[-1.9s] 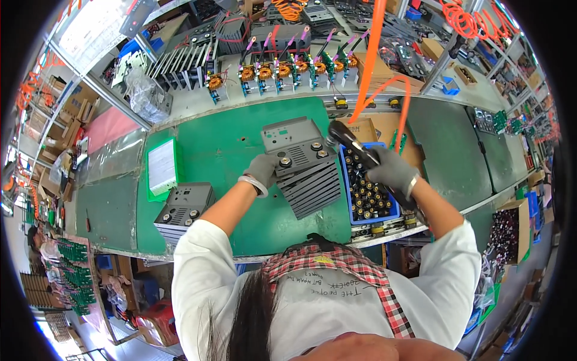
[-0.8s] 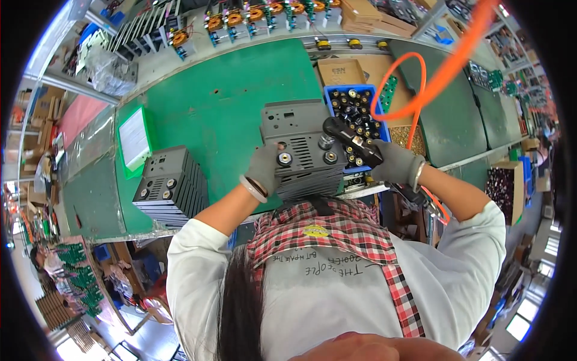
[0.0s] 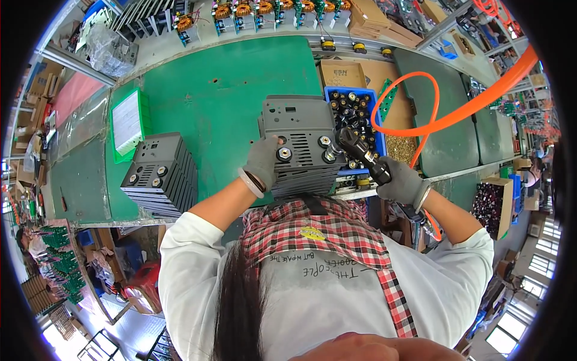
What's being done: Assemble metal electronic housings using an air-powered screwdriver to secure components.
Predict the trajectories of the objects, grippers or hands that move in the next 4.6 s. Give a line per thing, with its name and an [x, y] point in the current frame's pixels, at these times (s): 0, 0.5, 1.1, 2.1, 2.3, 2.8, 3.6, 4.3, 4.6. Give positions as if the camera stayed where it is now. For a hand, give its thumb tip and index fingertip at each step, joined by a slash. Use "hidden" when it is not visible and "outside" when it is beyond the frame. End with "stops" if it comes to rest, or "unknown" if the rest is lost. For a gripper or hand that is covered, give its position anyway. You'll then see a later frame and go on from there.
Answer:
black pneumatic angle screwdriver: [374, 166] [374, 170] [371, 172] [317, 158] [323, 157] [374, 151] [359, 152] [366, 175] [364, 185]
gray housing panel with three sockets: [298, 134] [299, 135] [299, 136] [294, 127] [296, 122] [222, 110] stops
left hand: [275, 136]/[280, 141] [277, 137]/[280, 141] [277, 140]/[280, 141] [274, 139]/[282, 135] [286, 151]/[286, 136] [213, 130]/[211, 123] [272, 153]/[264, 151] [277, 149]/[274, 146] [282, 151]/[285, 151]
right hand: [382, 191]/[380, 167] [381, 196]/[379, 175] [381, 197]/[379, 175] [337, 190]/[328, 170] [347, 184]/[338, 153] [377, 178]/[377, 156] [369, 174]/[369, 163] [382, 199]/[376, 178] [376, 207]/[372, 187]

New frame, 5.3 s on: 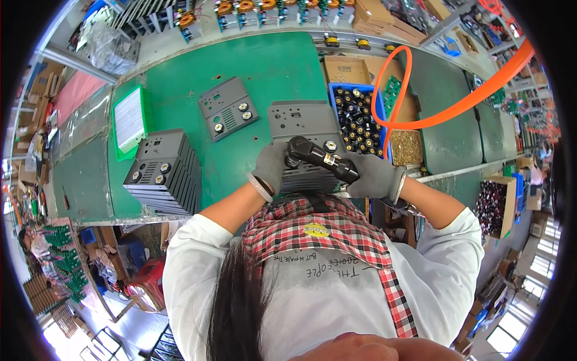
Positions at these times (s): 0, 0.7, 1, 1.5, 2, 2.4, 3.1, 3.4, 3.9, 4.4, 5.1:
black pneumatic angle screwdriver: [334, 164] [338, 163] [367, 146] [372, 154] [372, 156] [366, 149] [365, 159] [364, 163] [370, 175] [359, 174] [329, 165]
gray housing panel with three sockets: [303, 134] [311, 131] [229, 96] [235, 103] stops
left hand: [291, 147]/[296, 145] [292, 151]/[293, 139] [212, 117]/[217, 108] [217, 127]/[216, 128] [219, 123]/[216, 123] [276, 141]/[270, 143] [287, 146]/[291, 146] [288, 148]/[291, 145] [289, 146]/[292, 145] [284, 144]/[289, 142] [286, 149]/[290, 145]
right hand: [355, 188]/[344, 165] [355, 189]/[346, 164] [374, 183]/[369, 158] [373, 187]/[377, 169] [375, 187]/[377, 168] [375, 175]/[374, 156] [374, 184]/[371, 166] [374, 188]/[372, 174] [378, 203]/[377, 184] [372, 202]/[368, 189] [347, 193]/[342, 178]

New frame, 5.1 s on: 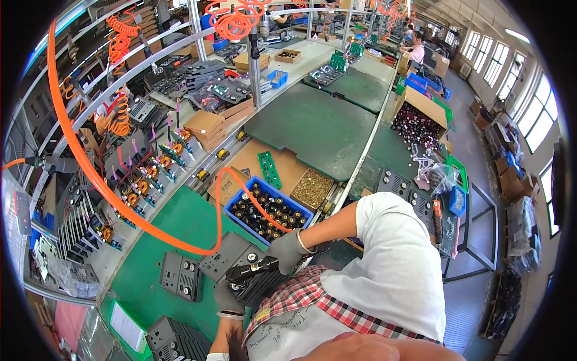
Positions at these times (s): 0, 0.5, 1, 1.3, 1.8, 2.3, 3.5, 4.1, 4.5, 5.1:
black pneumatic angle screwdriver: [260, 267] [255, 271] [262, 273] [263, 255] [281, 247] [279, 247] [279, 251] [278, 253] [286, 255] [278, 259]
gray housing panel with three sockets: [232, 262] [232, 260] [234, 266] [196, 258] [181, 271] [180, 272] stops
gray housing panel with three sockets: hidden hidden hidden [231, 274] [231, 274] [231, 274] [243, 264] stops
left hand: [233, 279]/[234, 274] [229, 278]/[234, 272] [242, 282]/[243, 277] [200, 277]/[195, 273] [182, 288]/[182, 292] [205, 288]/[192, 279] [224, 278]/[228, 278] [224, 279]/[229, 280] [224, 280]/[229, 284] [228, 281]/[234, 283]
right hand: [288, 271]/[278, 265] [283, 274]/[270, 266] [288, 275]/[272, 267] [288, 266]/[271, 256] [301, 262]/[288, 246] [299, 262]/[288, 246] [302, 256]/[296, 250] [303, 259]/[294, 252] [309, 259]/[302, 254] [306, 262]/[297, 256]

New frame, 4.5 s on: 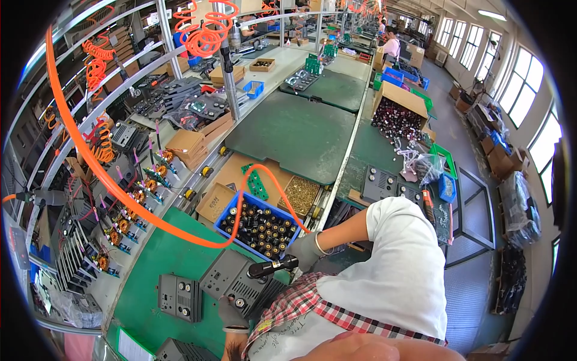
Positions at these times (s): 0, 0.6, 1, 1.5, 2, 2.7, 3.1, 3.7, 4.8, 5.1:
black pneumatic angle screwdriver: [280, 264] [272, 270] [260, 285] [266, 282] [266, 281] [275, 253] [274, 251] [278, 255] [290, 258] [299, 249]
gray housing panel with three sockets: [234, 281] [237, 282] [238, 281] [243, 275] [244, 270] [179, 289] stops
gray housing panel with three sockets: hidden hidden hidden hidden hidden [241, 280] [241, 280] [241, 278] [245, 275] [252, 268]
left hand: [223, 296]/[229, 299] [226, 296]/[233, 298] [236, 294]/[244, 289] [239, 292]/[245, 286] [241, 288]/[243, 285] [179, 311]/[181, 312] [198, 292]/[198, 298] [240, 292]/[241, 290] [241, 289]/[243, 285] [253, 281]/[252, 283]
right hand: [304, 266]/[296, 262] [301, 270]/[291, 265] [285, 285]/[269, 276] [290, 284]/[272, 275] [292, 287]/[277, 278] [296, 270]/[289, 257] [295, 261]/[286, 248] [296, 263]/[289, 251] [311, 264]/[298, 253] [319, 256]/[308, 246]

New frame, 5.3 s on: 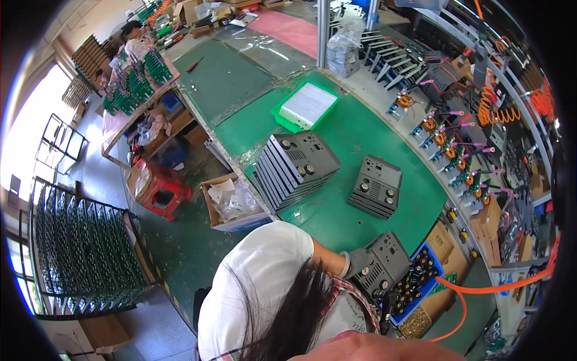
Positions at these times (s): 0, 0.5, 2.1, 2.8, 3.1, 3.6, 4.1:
black pneumatic angle screwdriver: [388, 307] [386, 307] [391, 302] [392, 312] [405, 283] [392, 296] [379, 305]
gray housing panel with three sockets: [382, 266] [381, 264] [393, 243] [381, 179] stops
left hand: [372, 256]/[365, 258] [370, 263]/[365, 259] [377, 247]/[379, 243] [365, 178]/[361, 174] [377, 228]/[368, 224] [367, 260]/[363, 258] [359, 256]/[358, 256]
right hand: [370, 328]/[376, 323] [376, 325]/[384, 319] [376, 323]/[388, 306] [377, 318]/[384, 313] [391, 313]/[397, 307] [379, 317]/[388, 311] [366, 322]/[374, 316]

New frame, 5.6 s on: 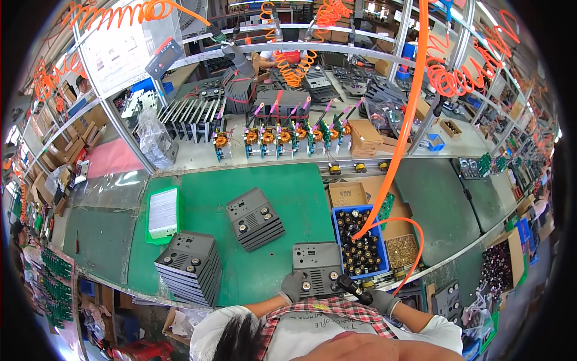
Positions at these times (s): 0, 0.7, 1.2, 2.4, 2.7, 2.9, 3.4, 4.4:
black pneumatic angle screwdriver: [358, 292] [329, 283] [328, 285] [349, 281] [349, 281] [350, 279] [346, 275] [354, 284]
gray housing panel with three sockets: [316, 269] [314, 265] [315, 264] [250, 211] stops
left hand: [303, 274]/[304, 276] [308, 282]/[308, 273] [308, 285]/[308, 275] [234, 223]/[231, 223] [234, 223]/[230, 220] [265, 227]/[256, 222] [302, 272]/[297, 274] [297, 271]/[298, 277]
right hand: [357, 307]/[363, 302] [343, 300]/[341, 288] [339, 303]/[340, 293] [352, 304]/[356, 293] [353, 302]/[356, 293] [354, 299]/[358, 292] [350, 296]/[356, 287] [355, 303]/[360, 293]

